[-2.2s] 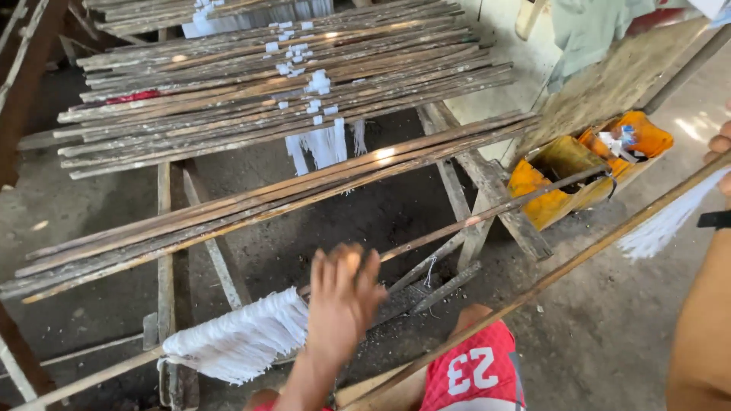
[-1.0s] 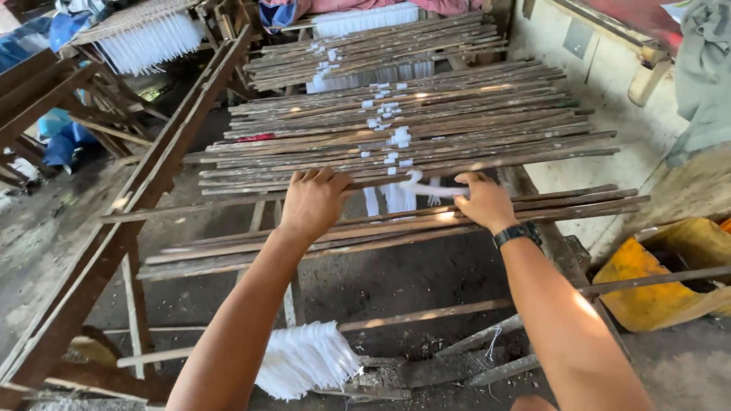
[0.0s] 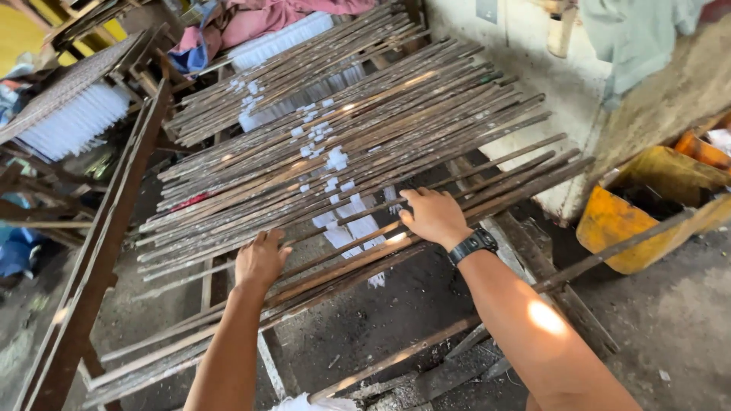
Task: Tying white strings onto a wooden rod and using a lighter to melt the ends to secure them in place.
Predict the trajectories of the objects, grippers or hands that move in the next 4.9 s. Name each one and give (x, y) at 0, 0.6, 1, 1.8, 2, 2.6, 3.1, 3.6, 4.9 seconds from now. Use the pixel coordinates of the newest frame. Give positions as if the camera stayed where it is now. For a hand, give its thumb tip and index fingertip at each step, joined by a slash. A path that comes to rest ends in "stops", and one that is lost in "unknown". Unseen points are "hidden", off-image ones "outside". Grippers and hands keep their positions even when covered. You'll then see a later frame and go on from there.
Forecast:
small bunch of white strings: hidden hidden hidden hidden hidden outside outside (325, 404) (323, 400)
few white strings: hidden hidden hidden hidden hidden hidden hidden (373, 374) (410, 389)
left hand: (288, 251)/(280, 240) (333, 259)/(322, 236) (369, 357)/(359, 335) outside/(346, 407) outside outside outside/(326, 395) (351, 394)/(348, 392) outside/(401, 410)
right hand: (404, 213)/(404, 195) (394, 217)/(396, 200) (420, 218)/(416, 212) (402, 325)/(399, 298) (366, 408)/outside (335, 395)/(338, 394) (370, 393)/(366, 389) (376, 373)/(376, 372) (406, 395)/(406, 393)

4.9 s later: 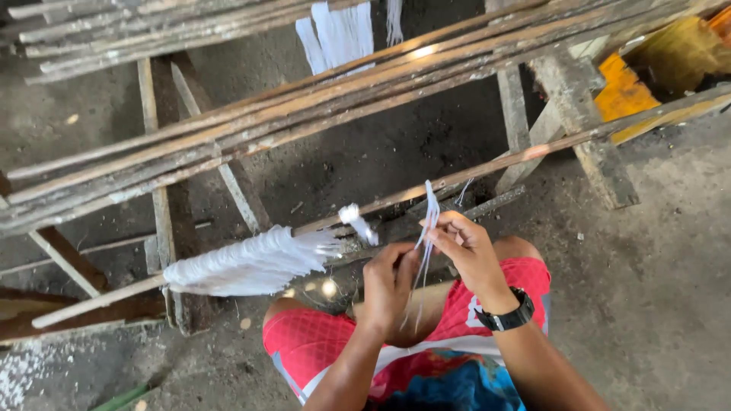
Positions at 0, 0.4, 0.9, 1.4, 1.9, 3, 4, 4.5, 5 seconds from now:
small bunch of white strings: (358, 224) (358, 224) (358, 224) (358, 224) (358, 224) (358, 224) (354, 252) (353, 224) (353, 236)
few white strings: (429, 228) (428, 216) (431, 217) (448, 215) (487, 193) (474, 185) stops
left hand: (413, 252)/(414, 246) (406, 250)/(413, 255) (416, 236)/(413, 225) (432, 239)/(427, 227) (440, 260)/(440, 265) (351, 243)/(348, 238) (369, 238)/(361, 239) (374, 234)/(356, 216) (369, 233)/(364, 238)
right hand: (428, 233)/(426, 231) (437, 216)/(436, 217) (424, 236)/(425, 231) (449, 219)/(443, 218) (462, 208)/(441, 195) (413, 264)/(412, 261) (380, 227)/(380, 221) (380, 226)/(379, 225) (382, 230)/(385, 227)

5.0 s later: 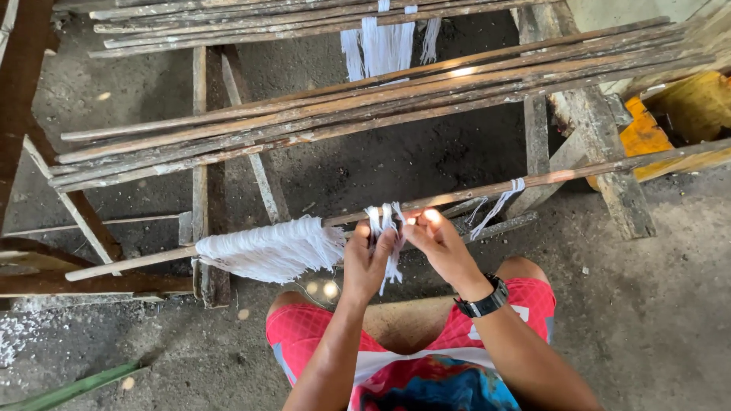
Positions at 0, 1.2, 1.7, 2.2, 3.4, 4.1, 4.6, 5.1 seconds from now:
few white strings: hidden (393, 223) (408, 230) (406, 229) (411, 244) (430, 231) (431, 232) (462, 224)
left hand: (391, 235)/(384, 240) (384, 261)/(365, 253) (386, 278)/(385, 261) (415, 273)/(415, 250) (408, 247)/(404, 246) (424, 253)/(424, 251) (430, 258)/(433, 264) (414, 256)/(417, 240)
right hand: (405, 233)/(407, 231) (376, 229)/(382, 246) (408, 231)/(405, 219) (399, 230)/(398, 231) (415, 242)/(417, 243) (449, 231)/(441, 232) (431, 233)/(412, 226) (470, 224)/(459, 214)

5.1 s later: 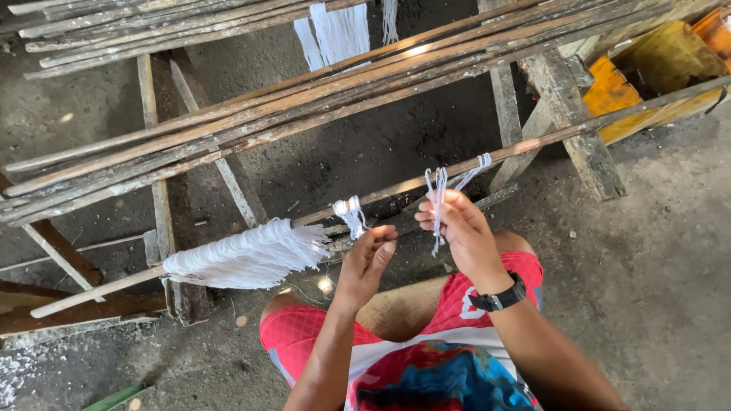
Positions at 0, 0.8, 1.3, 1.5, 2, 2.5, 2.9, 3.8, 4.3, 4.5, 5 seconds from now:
few white strings: (437, 205) (448, 188) stops
few white strings: hidden hidden hidden hidden hidden (376, 212) (380, 221) (378, 222) (386, 225) (388, 228) (398, 210)
left hand: (389, 244)/(392, 227) (426, 207)/(428, 205) (385, 241)/(398, 240) (409, 257)/(416, 255) (342, 242)/(349, 224) (363, 244)/(366, 227) (362, 244)/(358, 218) (394, 286)/(376, 262) (371, 258)/(379, 248) (366, 232)/(366, 217) (370, 231)/(365, 220)
right hand: (443, 205)/(432, 196) (449, 206)/(450, 208) (490, 196)/(497, 188) (444, 212)/(444, 204) (368, 215)/(368, 215) (383, 215)/(385, 213) (372, 226)/(378, 232) (368, 220)/(366, 230) (394, 219)/(387, 218) (395, 222)/(394, 218) (390, 213)/(385, 205)

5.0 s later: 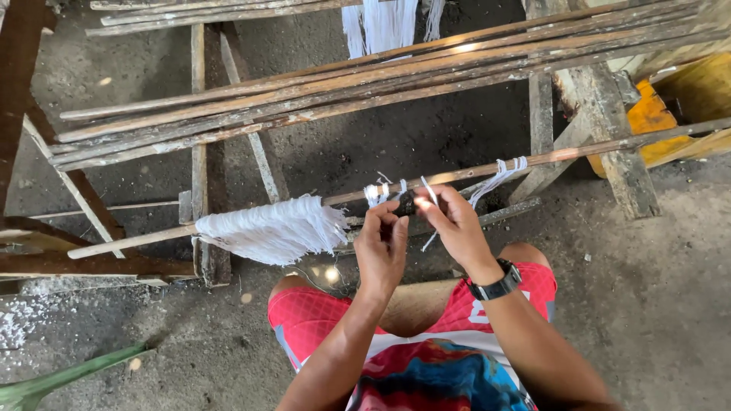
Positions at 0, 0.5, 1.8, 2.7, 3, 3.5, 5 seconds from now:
few white strings: (428, 203) (412, 219) (432, 200) (457, 197) (446, 210) (447, 199) (415, 197)
left hand: (398, 219)/(394, 208) (400, 212)/(397, 209) (393, 213)/(400, 212) (416, 222)/(416, 226) (425, 225)/(427, 233) (413, 222)/(409, 208) (384, 214)/(372, 208)
right hand: (420, 205)/(415, 197) (409, 219)/(411, 216) (443, 194)/(435, 203) (458, 186)/(454, 188) (432, 209)/(427, 195) (439, 203)/(438, 198) (392, 210)/(395, 211)

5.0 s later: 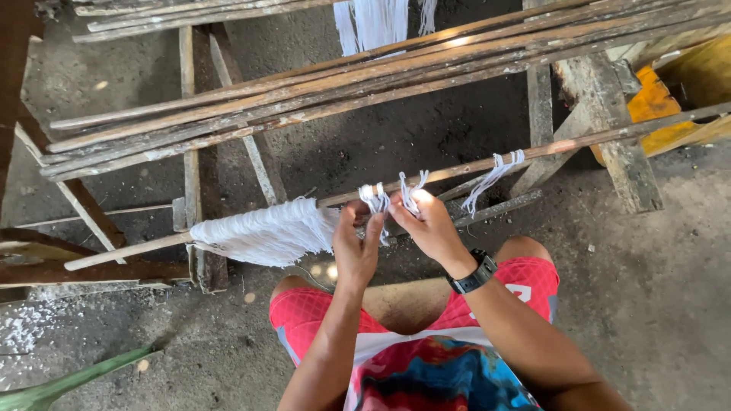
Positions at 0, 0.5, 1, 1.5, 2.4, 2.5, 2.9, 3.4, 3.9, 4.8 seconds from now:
left hand: (380, 215)/(368, 209) (388, 218)/(381, 218) (373, 216)/(377, 226) (387, 227)/(374, 227) (366, 218)/(360, 214) (371, 228)/(368, 223) (376, 228)/(380, 231) (380, 229)/(383, 229) (395, 269)/(381, 268) (387, 230)/(389, 233)
right hand: (388, 210)/(391, 211) (393, 214)/(394, 210) (381, 212)/(378, 206) (390, 214)/(394, 207) (388, 218)/(390, 217) (385, 220)/(388, 219) (383, 229)/(384, 224) (382, 225)/(381, 218) (375, 218)/(376, 217) (397, 219)/(400, 218)

